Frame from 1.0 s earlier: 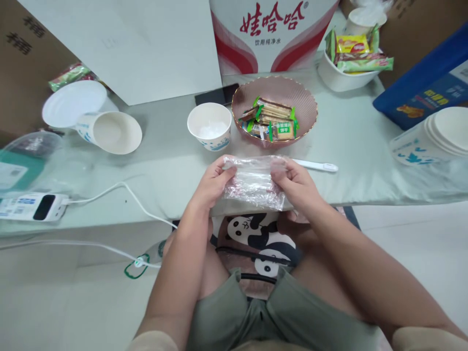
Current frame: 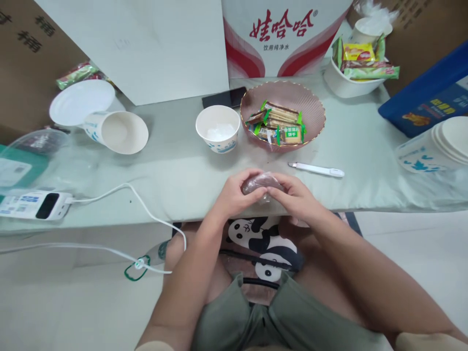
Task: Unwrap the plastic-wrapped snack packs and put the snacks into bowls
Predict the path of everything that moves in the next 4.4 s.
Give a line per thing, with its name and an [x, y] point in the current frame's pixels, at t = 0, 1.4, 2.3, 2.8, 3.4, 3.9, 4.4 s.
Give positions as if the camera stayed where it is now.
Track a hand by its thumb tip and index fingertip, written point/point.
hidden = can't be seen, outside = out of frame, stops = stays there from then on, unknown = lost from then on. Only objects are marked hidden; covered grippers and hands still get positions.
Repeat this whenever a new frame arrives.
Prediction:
clear plastic wrap: hidden hidden outside [86, 156] [227, 160] [297, 166] [274, 161]
brown chocolate snack packs: hidden hidden outside [87, 157] [228, 161] [298, 167] [275, 163]
left hand: [266, 190]/[265, 178] [164, 165]/[167, 168] [137, 173]/[142, 175] unknown
right hand: [263, 190]/[255, 189] [192, 145]/[207, 143] outside/[15, 139] unknown

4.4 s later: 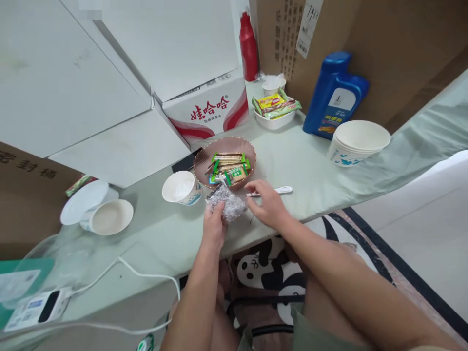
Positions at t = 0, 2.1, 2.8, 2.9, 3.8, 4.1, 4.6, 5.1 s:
clear plastic wrap: [227, 203] hidden [234, 213] [229, 213] [231, 214] [237, 214] [229, 211] [223, 212]
brown chocolate snack packs: [229, 204] hidden [239, 213] [240, 213] [234, 213] [240, 214] [234, 217] [241, 227]
right hand: [248, 199]/[241, 190] [276, 194]/[276, 194] [247, 220]/[236, 204] [253, 218]/[238, 204] [254, 218]/[247, 210] [257, 199]/[250, 200] [237, 223]/[225, 216] [248, 228]/[246, 232]

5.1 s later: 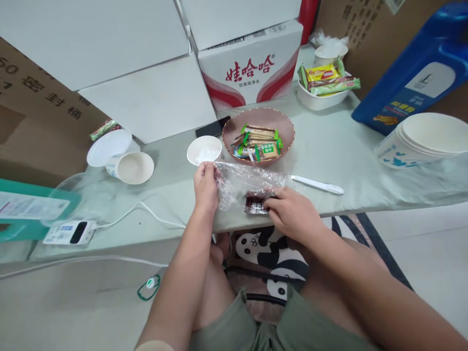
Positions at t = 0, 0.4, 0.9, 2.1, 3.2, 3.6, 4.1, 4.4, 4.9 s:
clear plastic wrap: [245, 185] [245, 186] [235, 197] [251, 194] [248, 203] [241, 200] [251, 201] [250, 197] [257, 205]
brown chocolate snack packs: [257, 204] [256, 199] [258, 202] [307, 165] [264, 137] stops
left hand: [214, 161]/[214, 170] [220, 165]/[221, 172] [211, 175]/[213, 184] [208, 178]/[205, 186] [238, 210]/[233, 207] [244, 239]/[262, 228] [236, 230]/[242, 224] [228, 219]/[237, 208] [234, 239]/[238, 211]
right hand: [268, 206]/[264, 209] [261, 206]/[262, 189] [266, 209]/[261, 195] [298, 177]/[301, 161] [267, 202]/[261, 194] [267, 201]/[261, 195] [269, 199]/[260, 189] [268, 243]/[247, 226] [291, 219]/[283, 220]

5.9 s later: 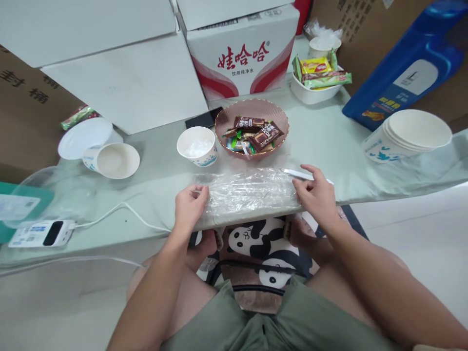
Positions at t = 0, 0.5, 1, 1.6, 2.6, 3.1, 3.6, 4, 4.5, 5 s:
clear plastic wrap: [249, 192] [245, 188] [244, 195] [244, 224] [255, 207] [260, 219] [250, 209] [243, 199] [249, 192] [249, 204]
left hand: [208, 188]/[206, 194] [237, 216]/[238, 198] [245, 222]/[248, 204] [230, 198]/[230, 191] [232, 190]/[226, 190] [248, 208]/[245, 204] [234, 199]/[234, 182] [241, 201]/[240, 197] [242, 196]/[240, 189] [233, 198]/[229, 195]
right hand: [292, 181]/[297, 168] [259, 214]/[250, 198] [253, 217]/[249, 217] [261, 222]/[255, 180] [272, 193]/[267, 196] [273, 192]/[270, 177] [269, 209]/[265, 207] [278, 182]/[278, 171] [271, 186]/[270, 178] [272, 198]/[266, 199]

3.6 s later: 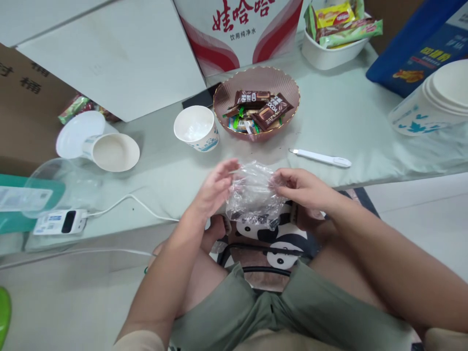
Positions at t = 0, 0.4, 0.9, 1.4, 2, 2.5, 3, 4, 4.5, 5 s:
clear plastic wrap: [255, 193] [247, 184] [253, 176] [254, 189] [248, 194] [249, 186] [241, 166] [191, 133] stops
left hand: [236, 183]/[237, 165] [245, 186]/[243, 181] [246, 179]/[243, 173] [236, 182]/[231, 179] [218, 173]/[217, 167] [247, 189]/[251, 180] [220, 180]/[216, 165] [203, 161]/[203, 161] [220, 154]/[220, 151] [201, 159]/[202, 159]
right hand: [275, 193]/[271, 191] [285, 163]/[285, 151] [277, 168]/[276, 159] [279, 181]/[273, 182] [262, 198]/[264, 204] [258, 194]/[256, 183] [242, 175]/[245, 175] [273, 151]/[272, 146] [290, 152]/[287, 149] [255, 172]/[254, 169]

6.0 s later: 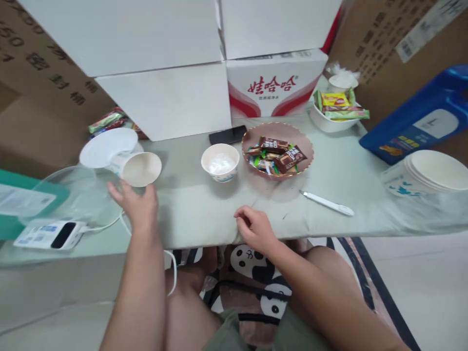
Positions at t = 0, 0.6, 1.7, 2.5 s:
paper cup with blue print: [137, 169] [137, 169] [123, 160] [91, 186]
left hand: [154, 185]/[130, 174] [159, 184]/[145, 175] [122, 191]/[124, 194] [127, 192]/[125, 193]
right hand: [239, 220]/[234, 221] [234, 225]/[232, 227] [149, 143]/[148, 143] unknown

